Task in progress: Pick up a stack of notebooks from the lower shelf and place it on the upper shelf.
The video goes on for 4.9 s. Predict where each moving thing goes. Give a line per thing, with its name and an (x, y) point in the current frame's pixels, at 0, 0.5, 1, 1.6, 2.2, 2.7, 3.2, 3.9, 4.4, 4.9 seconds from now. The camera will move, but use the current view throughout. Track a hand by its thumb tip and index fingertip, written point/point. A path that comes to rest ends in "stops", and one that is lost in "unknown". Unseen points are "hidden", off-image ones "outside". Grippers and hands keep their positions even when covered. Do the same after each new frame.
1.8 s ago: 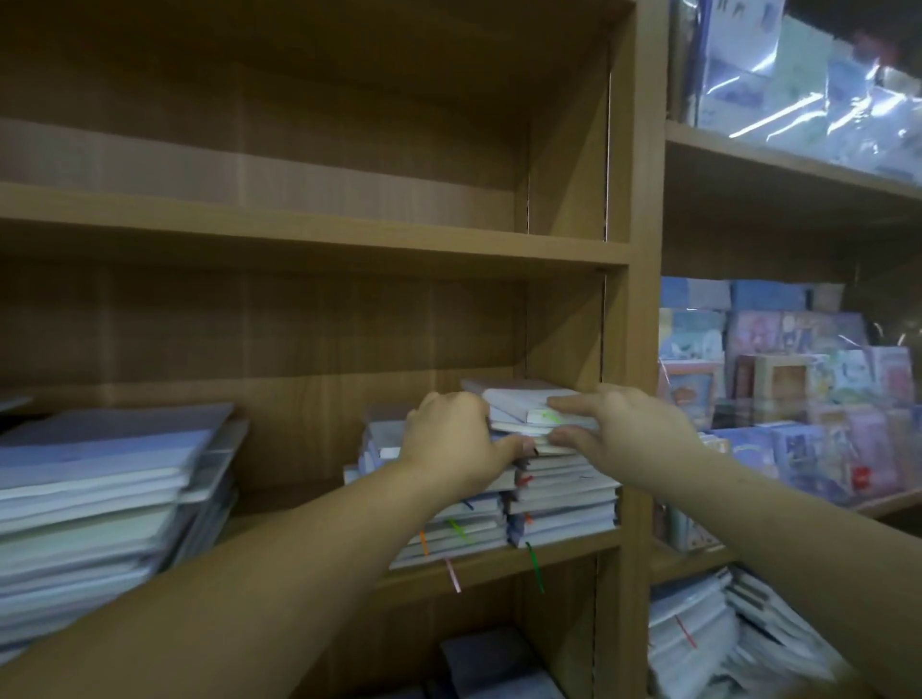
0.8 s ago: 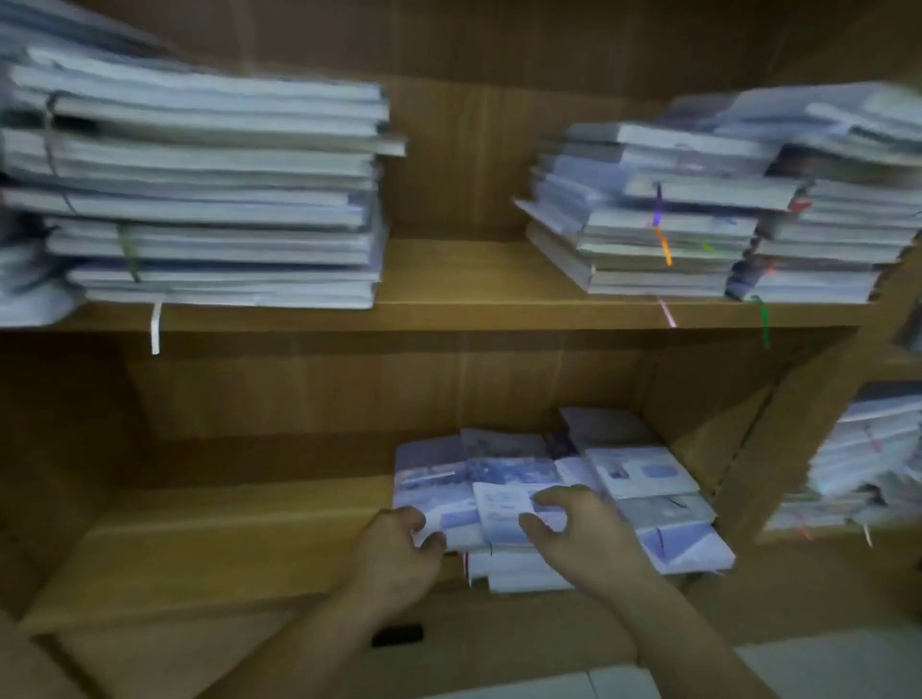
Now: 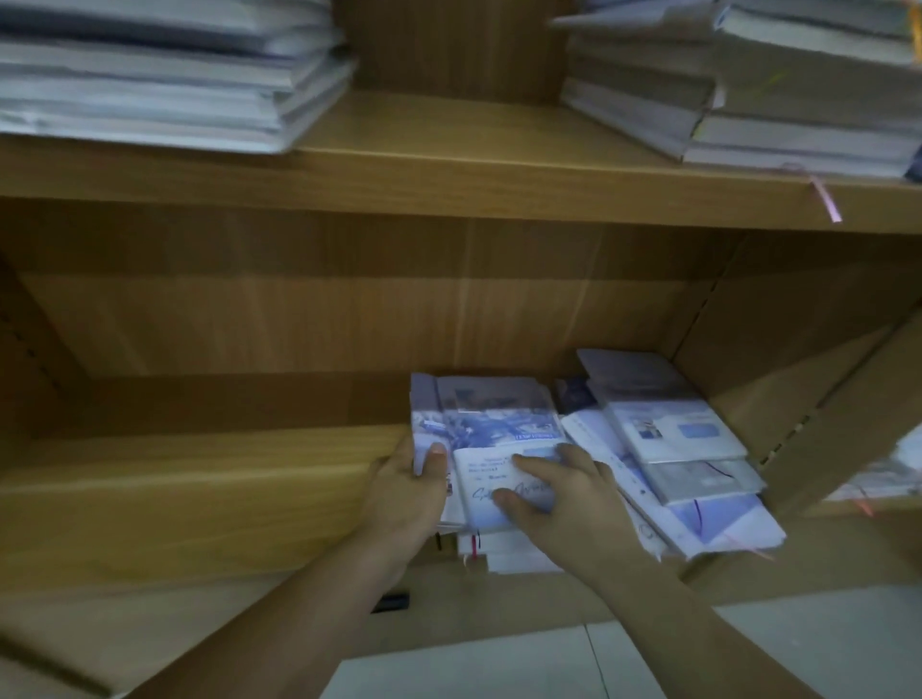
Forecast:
stack of blue 'World' notebooks: (487, 454) (484, 466) (437, 476) (446, 487) (511, 494) (515, 504) (512, 550) hidden hidden outside
left hand: (443, 439)/(437, 429) (444, 472)/(432, 451) (407, 501)/(396, 484) (419, 520)/(410, 494) (505, 532)/(465, 511) (507, 539)/(481, 492) (473, 600)/(468, 561) unknown
right hand: (497, 496)/(514, 456) (553, 488)/(544, 470) (501, 494)/(516, 481) (497, 496)/(522, 464) (545, 508)/(574, 462) (554, 516)/(585, 467) (550, 583)/(550, 506) unknown

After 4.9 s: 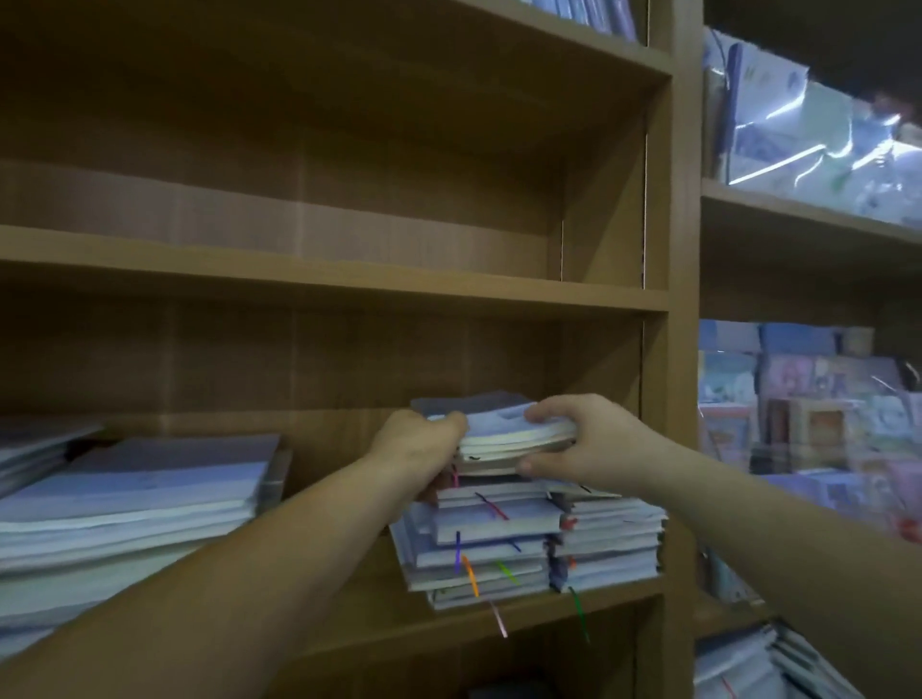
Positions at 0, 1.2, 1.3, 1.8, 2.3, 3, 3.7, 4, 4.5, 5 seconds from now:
stack of blue 'World' notebooks: (493, 432) (326, 642) stops
left hand: (460, 414)/(455, 445) outside outside outside outside outside outside outside outside outside
right hand: (515, 461)/(525, 415) outside outside outside outside outside outside outside outside outside

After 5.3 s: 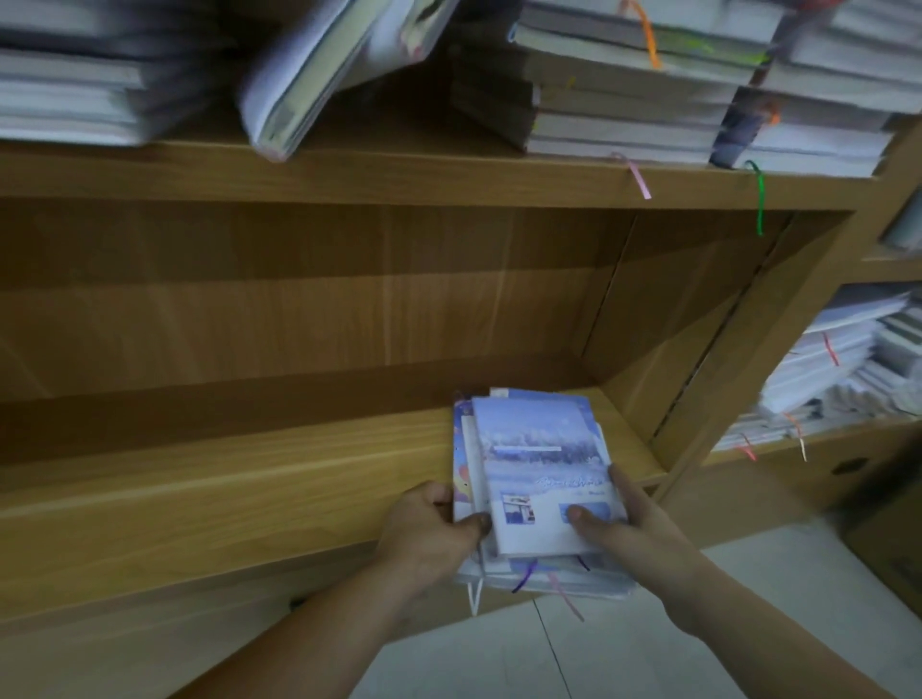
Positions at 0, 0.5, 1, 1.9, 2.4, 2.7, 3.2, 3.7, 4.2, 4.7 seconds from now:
stack of blue 'World' notebooks: (346, 61) (346, 61) (346, 61) (346, 61) outside outside outside outside outside outside
stack of notebooks with snowy landscape cover: (542, 480) (545, 464) (507, 500) hidden hidden hidden hidden hidden hidden hidden
hot-air balloon cover notebooks: (464, 473) (461, 434) (371, 479) (281, 452) stops
left hand: (492, 518)/(477, 510) (459, 454)/(456, 490) (305, 472)/(293, 499) (260, 338)/(267, 306) outside outside outside outside outside outside
right hand: (570, 503)/(592, 459) (561, 485)/(564, 467) (540, 510)/(550, 480) (508, 387)/(514, 354) unknown

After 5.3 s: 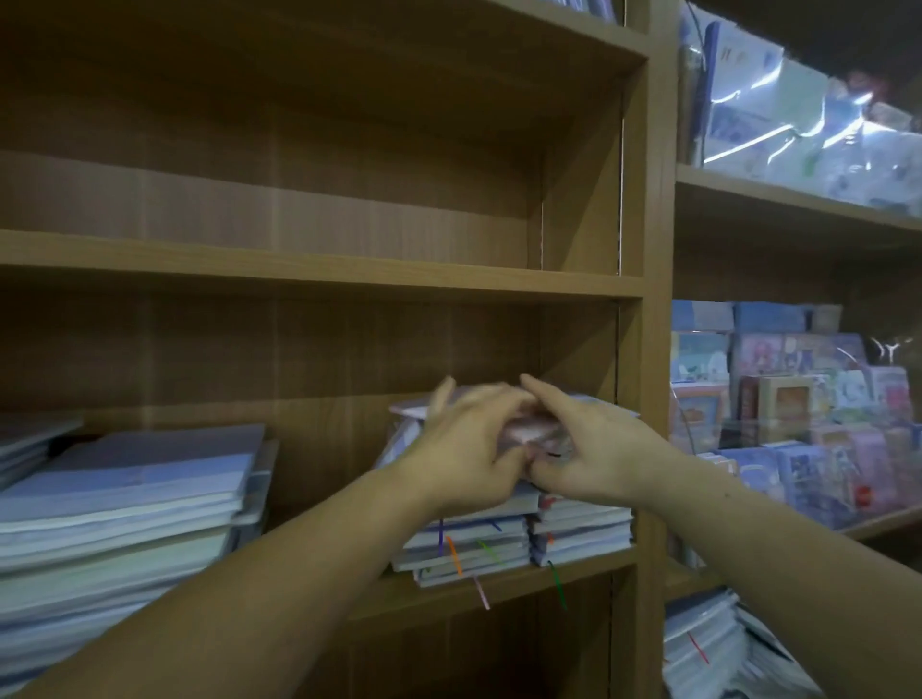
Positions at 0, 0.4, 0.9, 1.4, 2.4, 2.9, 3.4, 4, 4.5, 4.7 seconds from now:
stack of blue 'World' notebooks: (497, 421) (474, 420) (509, 360) (527, 406) (510, 407) stops
stack of notebooks with snowy landscape cover: outside outside outside outside outside outside outside outside outside (470, 680)
left hand: (530, 442)/(537, 392) (396, 491)/(397, 489) (478, 379)/(510, 351) (488, 433)/(483, 437) outside outside outside outside outside outside/(383, 696)
right hand: (524, 456)/(516, 376) (502, 400)/(538, 431) (557, 382)/(573, 313) (515, 422)/(510, 405) outside outside outside outside outside outside/(556, 566)

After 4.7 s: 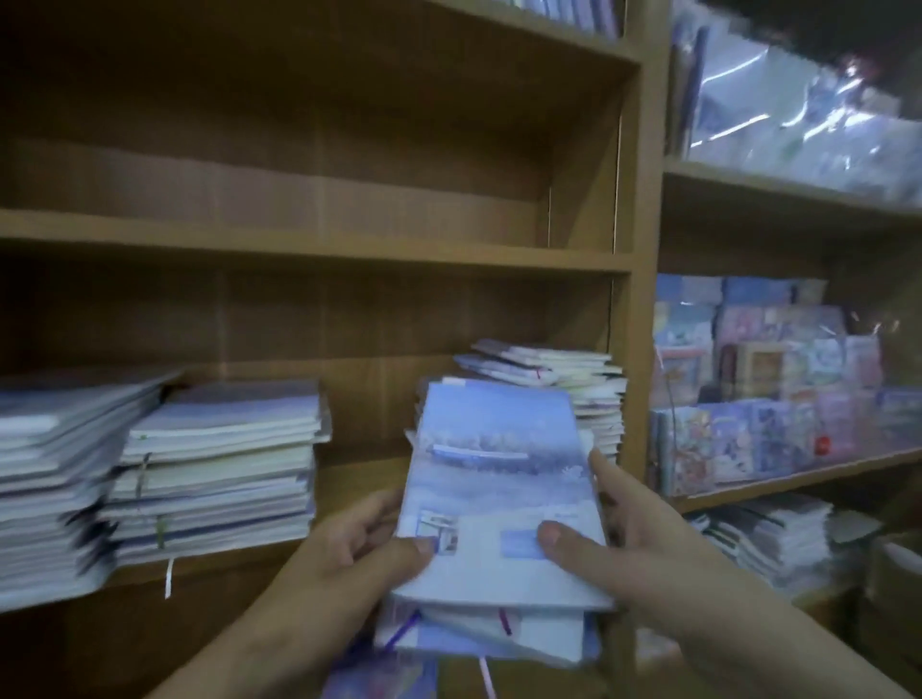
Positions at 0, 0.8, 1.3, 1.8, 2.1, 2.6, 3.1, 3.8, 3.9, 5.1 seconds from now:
stack of notebooks with snowy landscape cover: (500, 502) (555, 339) (521, 332) stops
hot-air balloon cover notebooks: (382, 677) (382, 677) (382, 677) outside outside (375, 697) outside outside outside outside
left hand: (432, 561)/(447, 506) (539, 320)/(526, 336) (449, 426)/(457, 417) outside outside outside outside outside outside outside/(88, 692)
right hand: (542, 531)/(555, 434) (533, 351)/(539, 310) (492, 381)/(494, 376) outside/(417, 677) outside outside outside outside outside (224, 440)/(245, 395)

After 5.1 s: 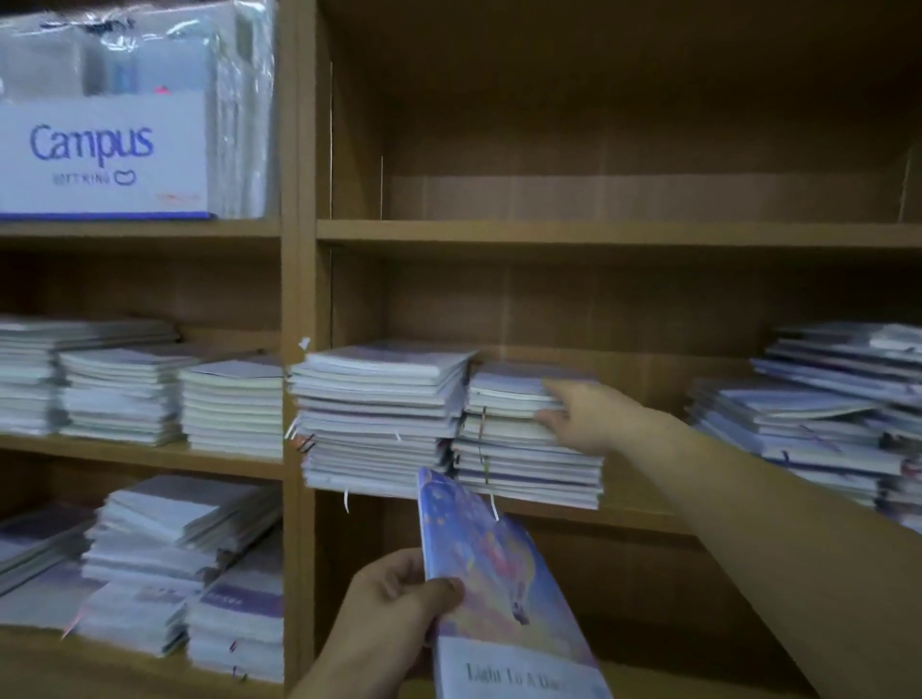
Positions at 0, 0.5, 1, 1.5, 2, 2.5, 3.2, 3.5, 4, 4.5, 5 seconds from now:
hot-air balloon cover notebooks: (507, 605) (503, 619) (441, 683) outside outside outside (501, 585) (506, 574) (506, 572) (467, 676) outside
blue Ferris wheel notebook: (526, 379) (521, 389) (547, 576) outside outside outside (510, 653) (512, 642) (511, 638) (507, 635) outside
left hand: (460, 590)/(468, 576) (459, 557)/(471, 557) (444, 605)/(458, 608) outside outside outside (458, 662)/(446, 625) (469, 648)/(446, 602) (457, 650)/(451, 624) (451, 659)/(445, 640) (377, 698)/outside
right hand: (534, 410)/(543, 375) (572, 417)/(560, 406) outside/(553, 678) outside outside outside (548, 674)/(564, 614) (539, 667)/(563, 620) (538, 670)/(565, 626) (535, 676)/(552, 638) outside

